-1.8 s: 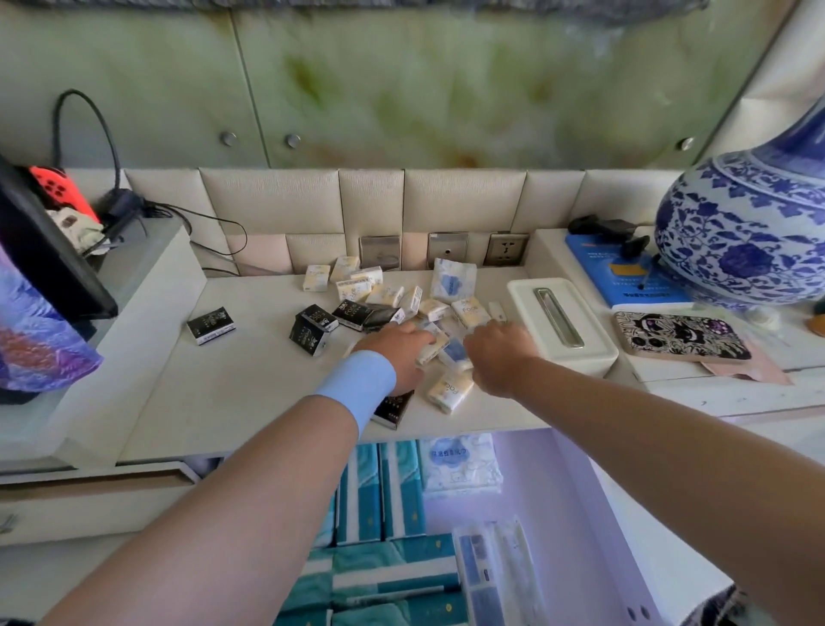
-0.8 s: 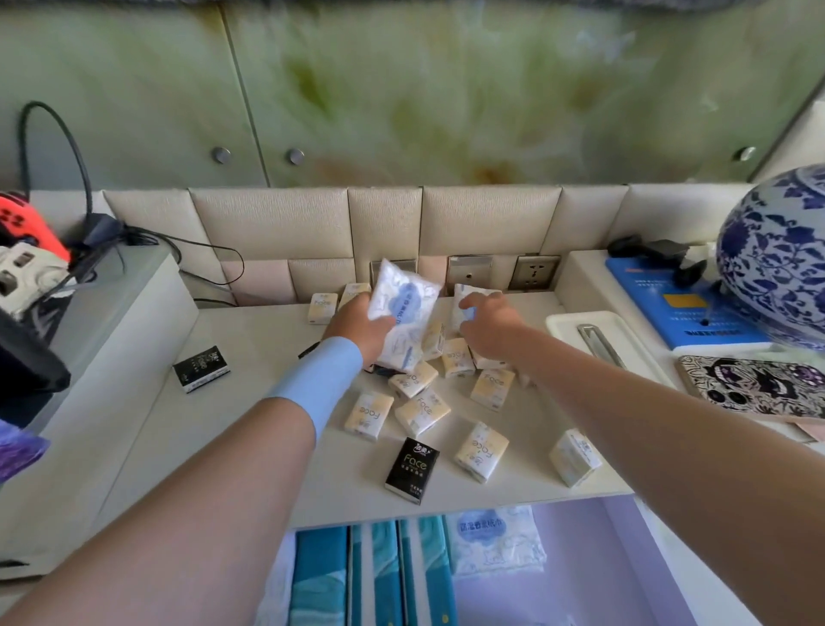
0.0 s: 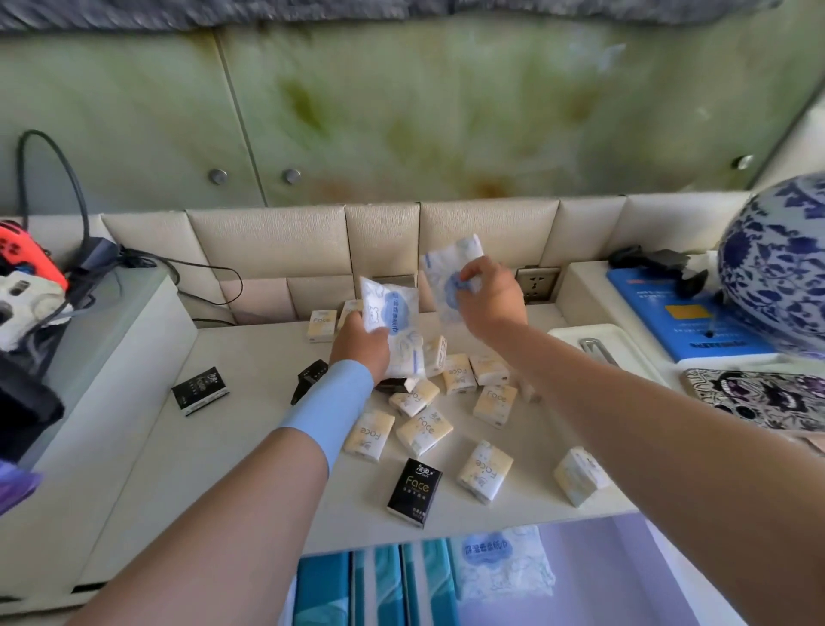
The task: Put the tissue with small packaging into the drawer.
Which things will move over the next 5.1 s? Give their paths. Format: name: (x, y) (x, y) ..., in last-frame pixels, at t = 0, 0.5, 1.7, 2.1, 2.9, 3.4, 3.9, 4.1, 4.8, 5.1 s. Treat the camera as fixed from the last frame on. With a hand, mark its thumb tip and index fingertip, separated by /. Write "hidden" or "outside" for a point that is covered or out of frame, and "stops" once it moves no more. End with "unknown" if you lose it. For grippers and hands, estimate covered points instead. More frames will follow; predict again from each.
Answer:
white and blue soft tissue pack: (393, 325) (421, 439) (510, 588) outside (530, 622) (527, 619) hidden hidden hidden hidden
white and blue soft tissue pack: (454, 274) (432, 407) outside (557, 624) (532, 603) (527, 598) (519, 612) (514, 613) outside outside
left hand: (379, 327)/(373, 321) (427, 390)/(426, 398) outside/(501, 589) outside/(457, 619) outside/(498, 578) outside/(500, 572) outside/(495, 574) (491, 622)/(495, 571) outside/(505, 607) outside
right hand: (462, 286)/(463, 277) (430, 410)/(452, 378) outside (578, 621)/(563, 590) (549, 575)/(553, 568) (536, 573)/(543, 558) outside/(519, 555) outside/(515, 547) outside outside

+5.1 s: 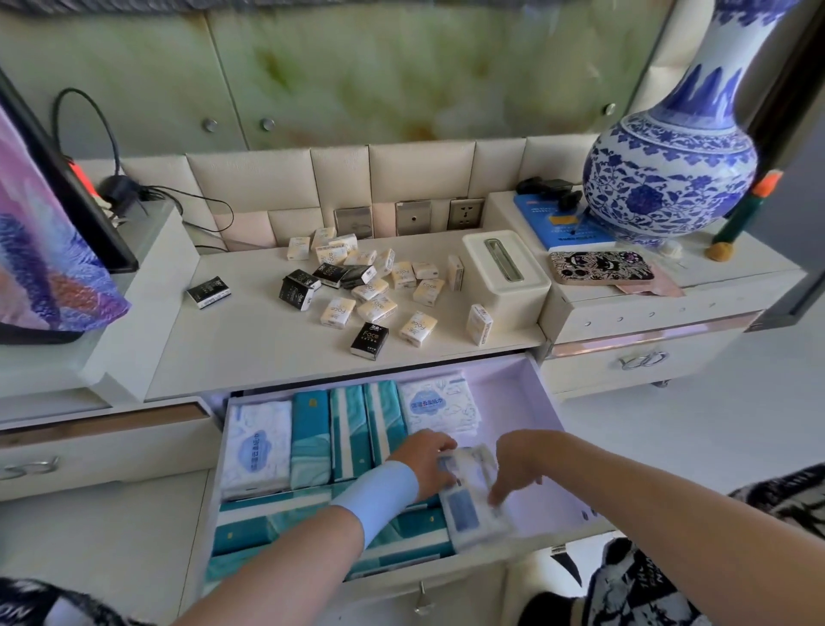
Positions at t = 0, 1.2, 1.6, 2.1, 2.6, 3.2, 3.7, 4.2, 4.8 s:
small yellow-white tissue packet: (478, 324) (455, 326) (496, 421) (509, 421) (482, 439) (472, 442) (456, 443) (427, 449) hidden
small yellow-white tissue packet: (418, 328) (418, 328) (423, 337) (451, 410) (435, 413) (435, 410) (434, 409) (436, 402) (432, 447)
left hand: (456, 475)/(453, 440) (398, 343)/(403, 313) (426, 346)/(423, 325) (454, 423)/(457, 391) (430, 426)/(442, 393) (432, 423)/(443, 391) (431, 421)/(442, 389) (438, 418)/(440, 374) (411, 431)/(427, 409)
right hand: (488, 500)/(508, 467) (458, 330)/(458, 314) (489, 417)/(486, 405) (501, 403)/(502, 404) (480, 438)/(486, 431) (480, 454)/(495, 455) (474, 447)/(489, 444) (482, 397)/(487, 412) (446, 440)/(459, 445)

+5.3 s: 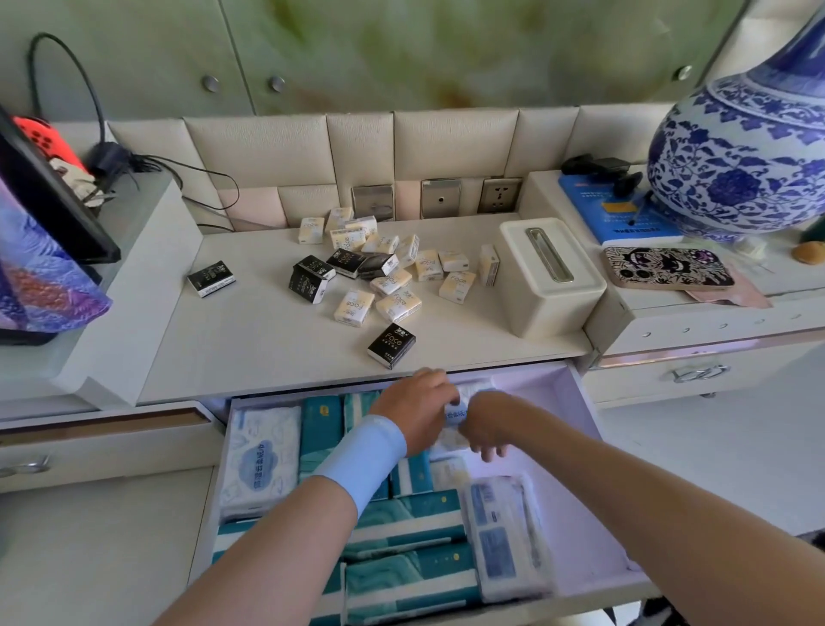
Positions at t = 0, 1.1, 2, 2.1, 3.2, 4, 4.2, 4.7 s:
small yellow-white tissue packet: (353, 306) hidden (347, 303) (371, 319) (433, 428) hidden hidden hidden
small yellow-white tissue packet: (397, 305) (379, 283) (359, 308) (376, 316) (435, 418) (505, 459) (507, 457) (500, 462)
small yellow-white tissue packet: (456, 285) (439, 283) (449, 312) (448, 328) (448, 464) hidden hidden hidden
left hand: (437, 402)/(454, 396) (380, 297)/(364, 272) (355, 324)/(354, 291) (371, 335)/(369, 298) (426, 434)/(434, 389) (499, 483)/(483, 413) (496, 484)/(482, 415) (493, 483)/(481, 423)
right hand: (469, 431)/(481, 447) (441, 298)/(443, 255) (458, 326)/(460, 292) (451, 352)/(463, 323) (469, 466)/(475, 469) (519, 462)/(516, 469) (529, 463)/(525, 468) (522, 459)/(515, 465)

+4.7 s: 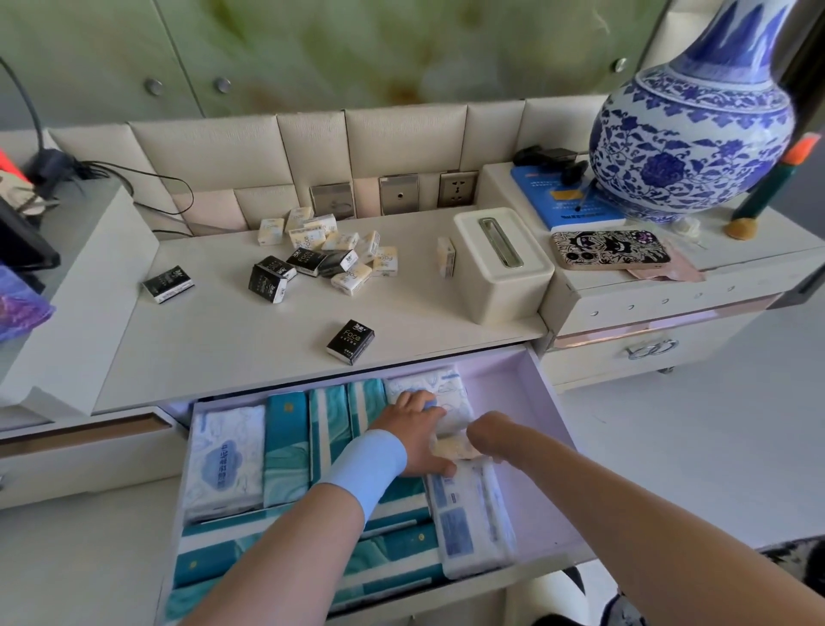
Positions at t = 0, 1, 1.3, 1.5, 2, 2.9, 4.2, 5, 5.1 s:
small yellow-white tissue packet: (351, 278) (357, 269) (356, 276) (346, 281) (346, 267) (388, 312) (426, 396) (449, 381) (459, 384)
small yellow-white tissue packet: (445, 256) (439, 237) (401, 250) (377, 259) (382, 225) (407, 347) (459, 439) stops
small yellow-white tissue packet: (384, 261) (384, 261) (384, 261) (379, 256) (365, 243) hidden hidden (474, 385) (474, 386)
left hand: (454, 464)/(444, 408) (356, 276)/(356, 263) (353, 287)/(350, 269) (337, 290)/(334, 275) (343, 274)/(342, 251) (399, 325)/(390, 296) (421, 411)/(421, 382) (444, 395)/(448, 373) (451, 392)/(462, 374)
right hand: (483, 440)/(477, 447) (433, 268)/(431, 249) (396, 245)/(401, 248) (376, 273)/(388, 243) (372, 239)/(387, 209) (405, 368)/(408, 328) (439, 430)/(475, 428) (497, 390)/(494, 377) (486, 377)/(475, 384)

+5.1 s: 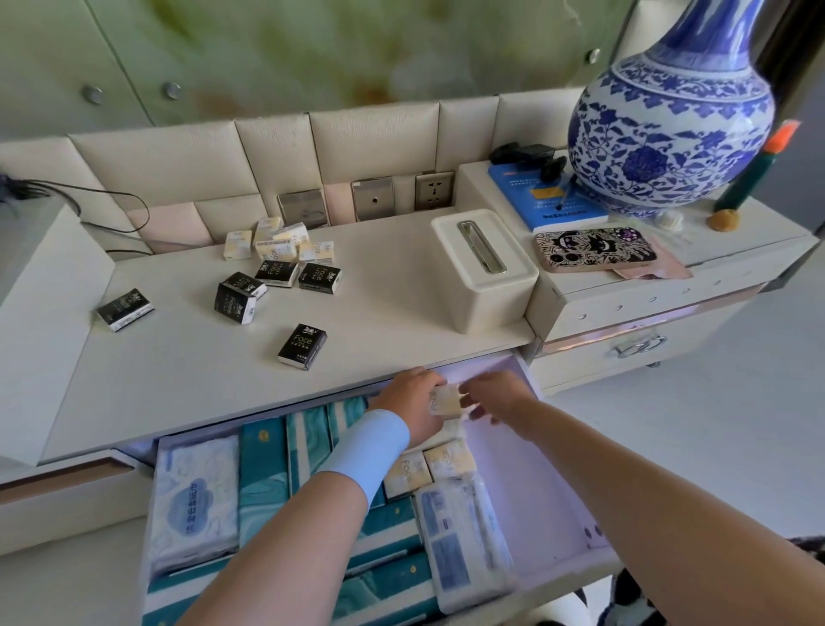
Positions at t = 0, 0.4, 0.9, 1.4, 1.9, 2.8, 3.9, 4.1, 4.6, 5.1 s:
small yellow-white tissue packet: (445, 401) (497, 435) (474, 433) (467, 441) (467, 441) (467, 441) (467, 441) (467, 441) (467, 441) hidden
small yellow-white tissue packet: (237, 244) (237, 244) (237, 244) (237, 244) (236, 240) (295, 247) (304, 262) (298, 248) (295, 312) (347, 381)
small yellow-white tissue packet: (316, 250) (316, 250) (316, 250) (316, 250) (317, 254) (319, 260) (361, 273) (378, 281) (411, 338) (389, 399)
small yellow-white tissue packet: (276, 250) (276, 250) (276, 250) (276, 250) (276, 250) (276, 250) (276, 250) (276, 250) (312, 311) (359, 392)
left hand: (438, 410)/(448, 389) (438, 430)/(453, 395) (434, 432)/(448, 402) (313, 323)/(327, 306) (219, 248)/(222, 226) (286, 260)/(284, 235) (285, 266)/(291, 246) (282, 255)/(287, 240) (285, 330)/(280, 309) (356, 415)/(353, 371)
right hand: (473, 390)/(463, 397) (504, 428)/(504, 428) (486, 430)/(486, 435) (364, 336)/(357, 348) (275, 256)/(267, 215) (303, 265)/(295, 253) (350, 277)/(363, 265) (366, 288)/(380, 279) (401, 356)/(408, 355) (372, 419)/(387, 406)

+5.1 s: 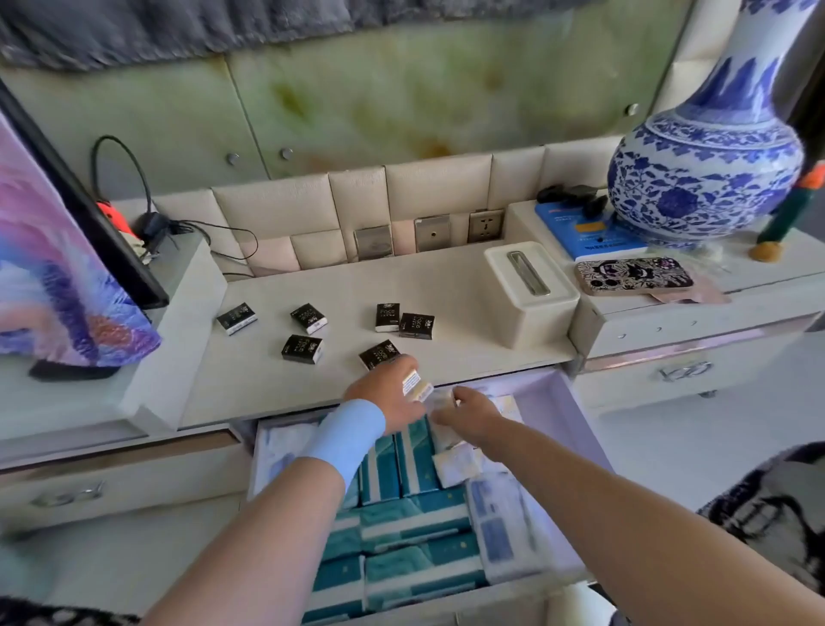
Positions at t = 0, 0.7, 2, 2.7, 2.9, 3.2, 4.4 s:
small yellow-white tissue packet: (410, 382) (472, 422) (465, 419) (442, 398) (448, 378) (471, 434) (468, 395)
small yellow-white tissue packet: (445, 399) (525, 402) (530, 416) (509, 402) stops
small yellow-white tissue packet: (420, 391) (470, 438) (460, 443) (452, 415) (470, 394) (540, 405) (554, 463)
left hand: (420, 405)/(418, 370) (470, 442)/(476, 409) (471, 472)/(470, 418) (448, 414)/(449, 401) (466, 392)/(462, 379) (480, 475)/(471, 424) (472, 412)/(478, 404)
right hand: (432, 413)/(444, 404) (545, 413)/(534, 416) (540, 409)/(530, 400) (525, 388)/(528, 401) (479, 398)/(472, 401) (552, 408)/(541, 406) (550, 450)/(548, 449)

